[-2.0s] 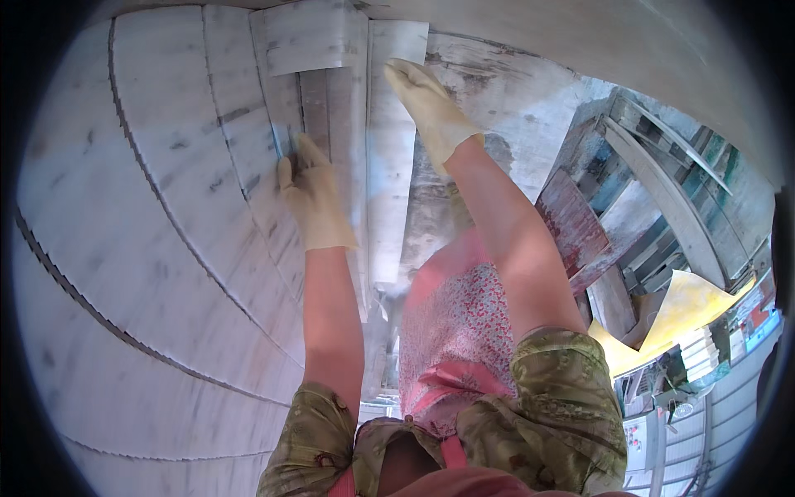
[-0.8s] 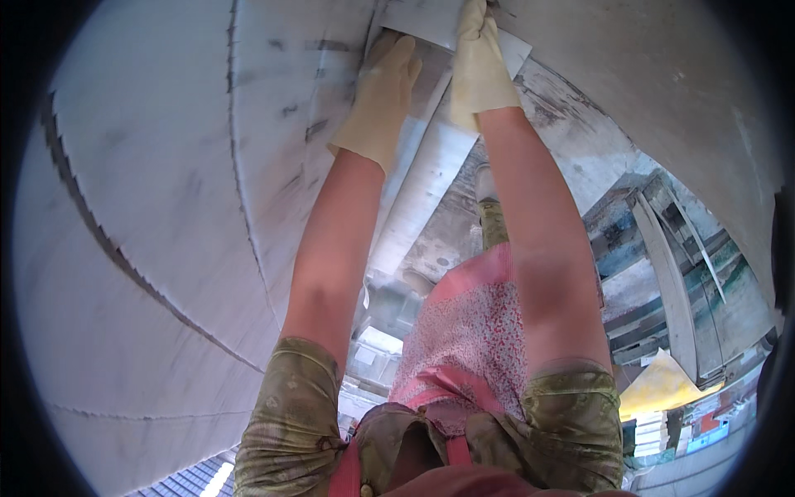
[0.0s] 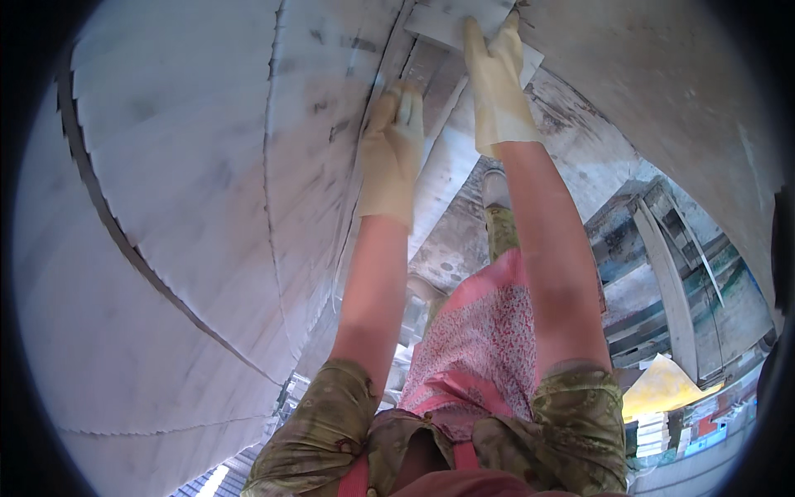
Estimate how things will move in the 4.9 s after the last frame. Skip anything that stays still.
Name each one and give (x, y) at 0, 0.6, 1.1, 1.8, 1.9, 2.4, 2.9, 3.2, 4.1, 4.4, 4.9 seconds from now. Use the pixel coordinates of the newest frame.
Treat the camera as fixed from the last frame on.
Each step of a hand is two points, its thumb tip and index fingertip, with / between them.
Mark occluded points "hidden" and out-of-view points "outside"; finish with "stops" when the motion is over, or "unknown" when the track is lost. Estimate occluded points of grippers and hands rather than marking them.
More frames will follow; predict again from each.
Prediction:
small stack of white marble tiles: hidden hidden hidden hidden hidden (565, 420) (574, 415) (571, 435) (548, 440) (557, 440) (574, 432)
left hand: (383, 100)/(389, 87) (424, 143)/(417, 131) (403, 325)/(399, 321) (494, 415)/(495, 412) (510, 417)/(512, 414) (539, 417)/(540, 411) (541, 423)/(545, 416) (558, 448)/(564, 439) (545, 446)/(554, 435) (557, 439)/(564, 430) (572, 429)/(578, 424)
right hand: (465, 18)/(502, 4) (590, 219)/(585, 199) (465, 365)/(457, 359) (524, 413)/(526, 412) (544, 418)/(547, 423) (562, 414)/(573, 423) (567, 413)/(580, 419) (567, 427)/(579, 443) (542, 431)/(556, 450) (546, 443)/(567, 450) (569, 440)/(580, 436)

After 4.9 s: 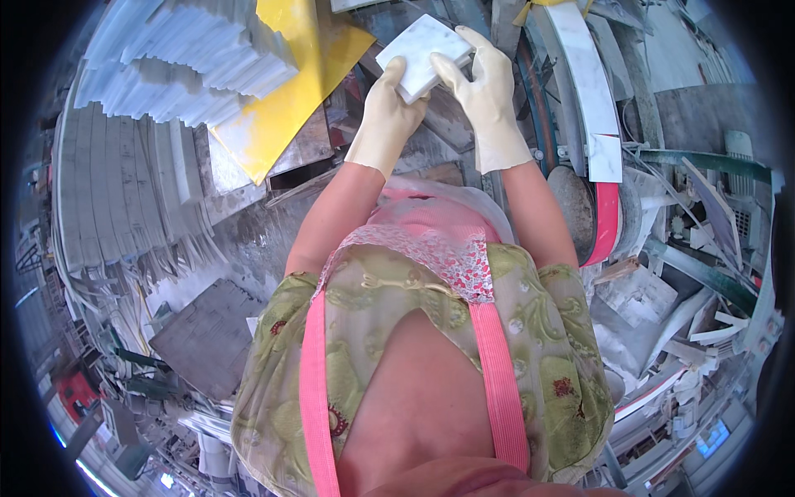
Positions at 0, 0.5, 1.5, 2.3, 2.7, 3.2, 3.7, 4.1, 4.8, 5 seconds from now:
small stack of white marble tiles: (424, 56) (384, 55) (343, 91) (370, 73) (282, 108) (240, 151) (258, 142) (252, 143) stops
white marble tile pair: (604, 159) (604, 159) (604, 159) (618, 179) (610, 153) (616, 129) (276, 109) (262, 138) hidden hidden
left hand: (391, 58)/(404, 52) (389, 83)/(375, 66) (314, 99)/(329, 92) (367, 93)/(366, 84) (277, 127)/(271, 110) (223, 141)/(229, 148) (253, 134)/(251, 141) (235, 125)/(253, 135) (244, 137)/(251, 140) (246, 136)/(251, 142)
right hand: (434, 60)/(455, 40) (360, 53)/(400, 22) (593, 198)/(621, 178) (603, 193)/(621, 170) (593, 169)/(612, 143) (605, 141)/(617, 139) (279, 119)/(294, 105) (261, 179)/(272, 129) (269, 171)/(269, 133) (269, 172)/(268, 134)

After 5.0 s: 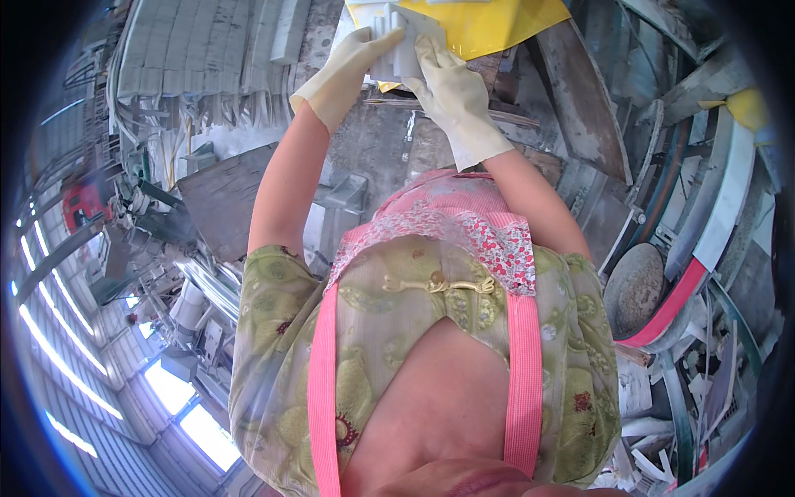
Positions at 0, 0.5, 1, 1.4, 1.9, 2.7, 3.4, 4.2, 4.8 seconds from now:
small stack of white marble tiles: (397, 45) (395, 43) (384, 53) (384, 56) (396, 46) (396, 37) (387, 36) (392, 39) (403, 44)
white marble tile pair: hidden hidden hidden hidden hidden (693, 276) (693, 276) (712, 246) (709, 235)
left hand: (402, 34)/(398, 40) (406, 69)/(394, 41) (354, 53)/(366, 44) (359, 39)/(375, 42) (402, 39)/(393, 38) (402, 23)/(376, 19) (390, 18)/(368, 19) (395, 26)/(375, 33) (419, 39)/(391, 34)
right hand: (405, 82)/(424, 43) (404, 74)/(419, 14) (404, 86)/(394, 11) (403, 92)/(394, 18) (406, 86)/(410, 4) (689, 275)/(703, 278) (682, 287)/(710, 277) (703, 260)/(721, 258) (695, 244)/(714, 227)

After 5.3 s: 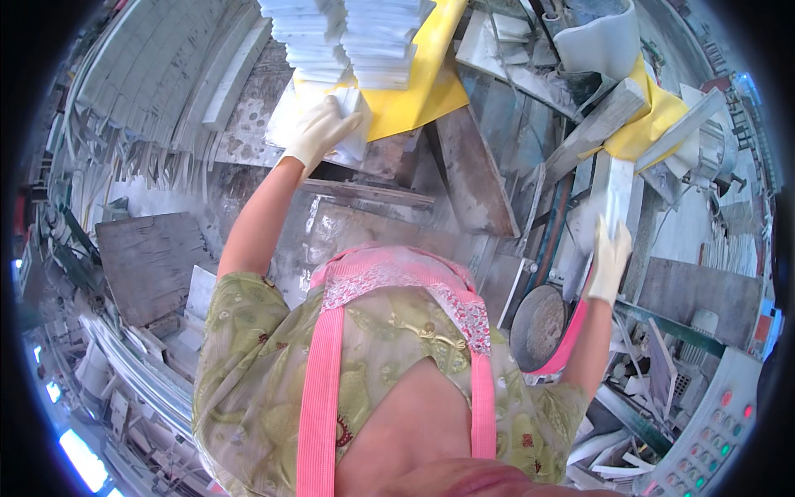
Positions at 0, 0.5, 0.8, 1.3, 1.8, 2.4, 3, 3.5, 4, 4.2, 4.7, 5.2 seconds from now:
small stack of white marble tiles: (340, 122) (339, 113) (347, 110) (340, 116) (336, 118) (333, 116) (332, 119) (322, 111) (333, 116) (332, 118) (342, 117) (342, 115)
white marble tile pair: (615, 209) (374, 103) (360, 113) hidden hidden hidden hidden hidden hidden hidden hidden hidden
white marble tile pair: hidden hidden hidden hidden hidden hidden hidden (598, 262) (609, 242) (605, 230) (610, 187) (375, 114)
left hand: (359, 117)/(332, 114) (350, 105)/(331, 113) (355, 89)/(340, 105) (351, 99)/(338, 106) (339, 89)/(319, 99) (356, 126)/(327, 98) (344, 120)/(306, 114) (321, 106)/(303, 104) (337, 109)/(314, 113) (335, 113)/(318, 114) (348, 128)/(329, 117) (360, 112)/(333, 119)
right hand: (597, 219)/(604, 215) (364, 112)/(373, 112) (337, 133)/(368, 106) (342, 155)/(362, 81) (334, 155)/(358, 84) (330, 157)/(358, 98) (514, 174)/(520, 162) (576, 290)/(606, 280) (595, 252)/(616, 240) (595, 241)/(611, 223) (595, 190)/(595, 198) (349, 127)/(376, 112)

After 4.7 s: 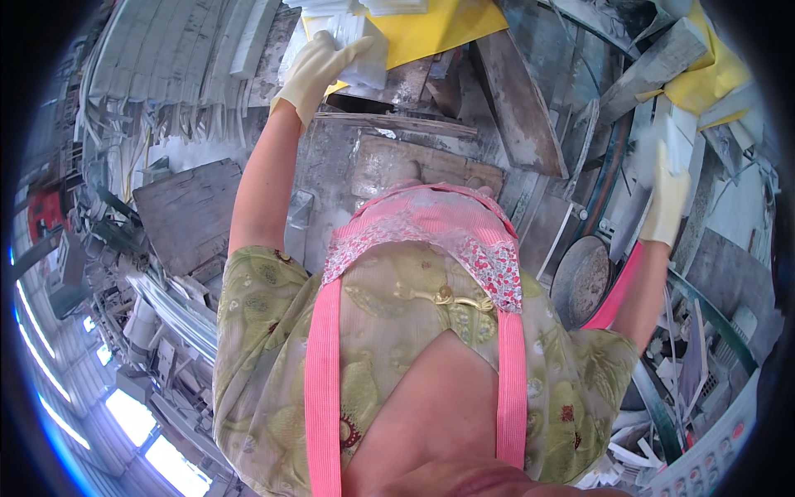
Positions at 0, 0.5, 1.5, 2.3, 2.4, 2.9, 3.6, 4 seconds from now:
white marble tile pair: (671, 139) (391, 42) (379, 51) hidden hidden hidden hidden hidden
square white marble tile: hidden hidden (673, 174) (673, 174) (673, 174) (673, 174) (670, 180) (626, 110)
left hand: (362, 59)/(343, 50) (369, 41)/(346, 51) (357, 38)/(336, 53) (326, 62)/(355, 35) (342, 56)/(337, 36) (369, 43)/(335, 47) (357, 46)/(347, 39) (379, 53)/(333, 44)
right hand: (654, 139)/(654, 148) (363, 58)/(395, 39) (363, 85)/(386, 9) (369, 81)/(382, 26) (380, 82)/(397, 29) (659, 191)/(686, 186) (647, 185)/(662, 164) (632, 120)/(624, 110)

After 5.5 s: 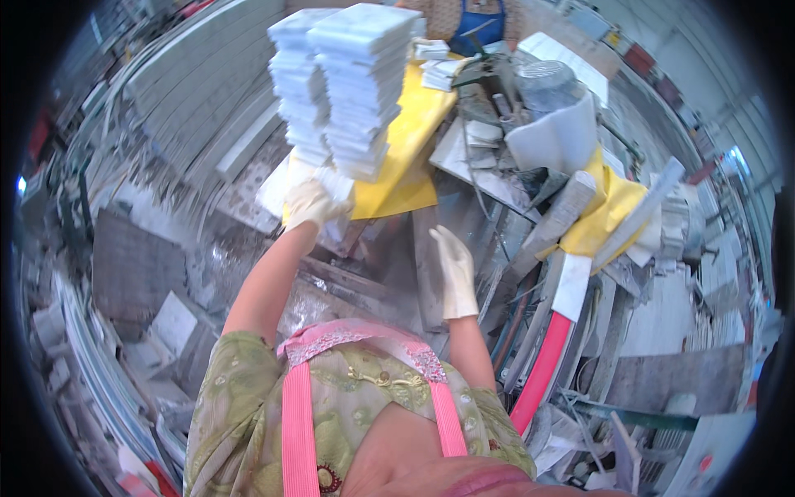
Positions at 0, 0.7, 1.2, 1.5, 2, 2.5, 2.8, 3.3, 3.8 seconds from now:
square white marble tile: (569, 302) (566, 305) (569, 297) (538, 278) (353, 218) (348, 206) hidden hidden hidden
left hand: (348, 206)/(319, 197) (346, 205)/(307, 191) (351, 205)/(310, 201) (353, 203)/(318, 196) (357, 201)/(317, 185) (349, 209)/(318, 183) (350, 219)/(307, 171) stops
right hand: (442, 239)/(441, 230) (552, 314)/(570, 301) (553, 311)/(569, 295) (554, 280)/(545, 275) (365, 216)/(364, 209) (322, 219)/(356, 199) (359, 223)/(366, 199) (362, 209)/(356, 182) (348, 232)/(360, 178)

